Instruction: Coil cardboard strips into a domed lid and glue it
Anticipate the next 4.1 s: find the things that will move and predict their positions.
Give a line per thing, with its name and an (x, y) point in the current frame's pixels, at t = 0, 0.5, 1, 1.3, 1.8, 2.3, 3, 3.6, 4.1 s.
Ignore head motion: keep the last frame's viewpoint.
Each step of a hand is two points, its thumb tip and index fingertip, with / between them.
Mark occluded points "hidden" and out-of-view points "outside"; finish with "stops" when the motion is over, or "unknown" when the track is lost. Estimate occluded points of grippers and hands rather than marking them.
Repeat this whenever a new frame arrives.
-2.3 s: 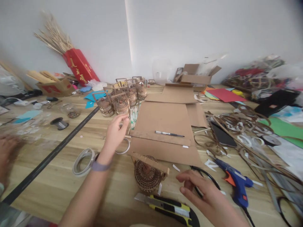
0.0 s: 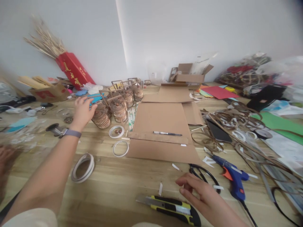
black-handled scissors: (204, 176) (204, 176) (204, 176) (204, 176) (204, 176) (200, 179) (207, 181) (204, 178) (216, 170)
left hand: (96, 104)/(94, 100) (123, 154)/(123, 156) (132, 141)/(131, 136) (127, 141)/(126, 137) (130, 133)/(128, 129) (126, 143)/(125, 139) (137, 154)/(131, 144) (135, 144)/(135, 140) unknown
right hand: (180, 186)/(175, 186) (183, 175)/(179, 174) (182, 179)/(177, 178) (184, 181)/(179, 181) (184, 183)/(179, 184) (198, 178)/(195, 176) (212, 187)/(211, 189) (214, 180)/(211, 177) (215, 165)/(211, 161)

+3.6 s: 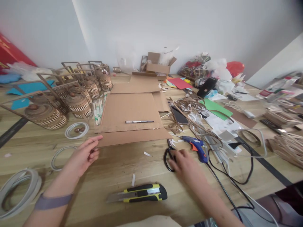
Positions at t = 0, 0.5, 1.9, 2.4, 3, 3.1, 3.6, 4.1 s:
black and clear pen: (140, 122) (140, 122) (160, 142) (157, 151) (161, 123) (153, 130) (124, 149) (135, 140)
brownish ruler: (129, 127) (129, 127) (115, 126) (129, 157) (155, 98) (143, 109) (101, 147) (112, 139)
folded rectangular cardboard sheet: (133, 115) hidden (126, 127) stops
black-handled scissors: (170, 157) (179, 148) hidden (183, 147) stops
right hand: (177, 156)/(175, 154) (178, 144)/(175, 142) (158, 136)/(161, 135) (154, 147)/(156, 147) (163, 121)/(160, 120) (158, 127)/(155, 127) (128, 147)/(125, 148) (139, 136)/(138, 135)

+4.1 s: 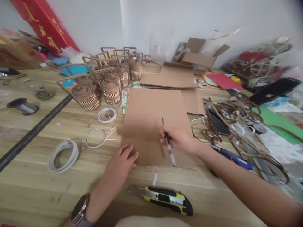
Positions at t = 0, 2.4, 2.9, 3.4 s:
black and clear pen: (168, 142) hidden (196, 114) (190, 111)
folded rectangular cardboard sheet: (157, 120) (182, 107) (195, 55) (189, 68)
notched cardboard sheet with flap: (178, 78) (178, 78) (180, 95) (177, 97)
right hand: (166, 135)/(165, 134) (275, 122)/(248, 127) (191, 109)/(191, 105) (188, 107)/(185, 102)

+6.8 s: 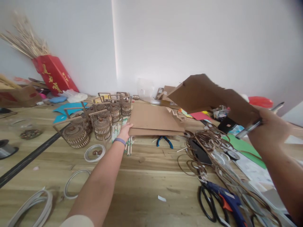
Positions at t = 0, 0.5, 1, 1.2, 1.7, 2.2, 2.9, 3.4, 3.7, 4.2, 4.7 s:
black and clear pen: hidden (190, 188) outside outside outside outside (179, 216) (171, 224) (169, 225) (164, 222) outside
folded rectangular cardboard sheet: (154, 120) (131, 121) hidden hidden hidden hidden hidden hidden hidden hidden hidden
notched cardboard sheet with flap: hidden (163, 145) (155, 166) (154, 169) (153, 161) (153, 161) (153, 161) (152, 153) (150, 154) stops
thin white tape ring: (77, 183) (77, 183) (77, 183) (77, 183) (77, 182) (114, 182) (158, 193) (153, 204) (150, 209) (146, 208) (147, 210)
left hand: (132, 121)/(132, 121) (127, 131)/(127, 129) unknown

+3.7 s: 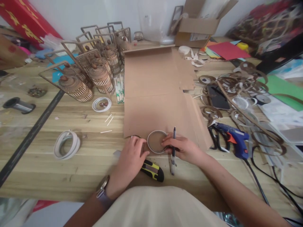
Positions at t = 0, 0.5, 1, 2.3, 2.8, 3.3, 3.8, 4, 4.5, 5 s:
black and clear pen: (174, 151) (169, 149) (171, 152) (172, 150) (172, 149) (172, 149) (183, 144) (183, 143) (173, 148) (171, 148)
thin white tape ring: (158, 142) (154, 141) (155, 142) (120, 125) stops
thin white tape ring: (101, 104) (101, 104) (101, 104) (101, 104) (104, 103) (103, 101) (154, 129) (159, 142) (158, 142) (156, 142)
left hand: (145, 151)/(147, 143) (146, 151)/(150, 133) (150, 151)/(151, 134) (117, 129)/(118, 126) (106, 108)/(106, 104) (104, 105)/(101, 106) (147, 138)/(146, 139) (153, 152)/(154, 152) (151, 152)/(154, 127) (150, 152)/(153, 128)
right hand: (166, 148)/(163, 149) (163, 146)/(159, 148) (165, 149)/(161, 150) (164, 149)/(161, 137) (165, 148)/(160, 140) (165, 147)/(160, 141) (172, 140)/(169, 130) (173, 138)/(171, 129) (163, 150)/(160, 136) (162, 150)/(159, 138)

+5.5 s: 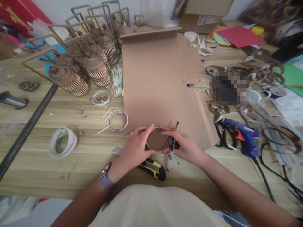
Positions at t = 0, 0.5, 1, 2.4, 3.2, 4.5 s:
black and clear pen: (172, 146) (173, 146) (174, 148) (176, 147) (176, 136) (176, 140)
right hand: (163, 149)/(160, 136) (163, 150)/(161, 136) (163, 150)/(161, 137) (167, 148)/(164, 134) (160, 137)/(160, 137) (159, 137)/(159, 138)

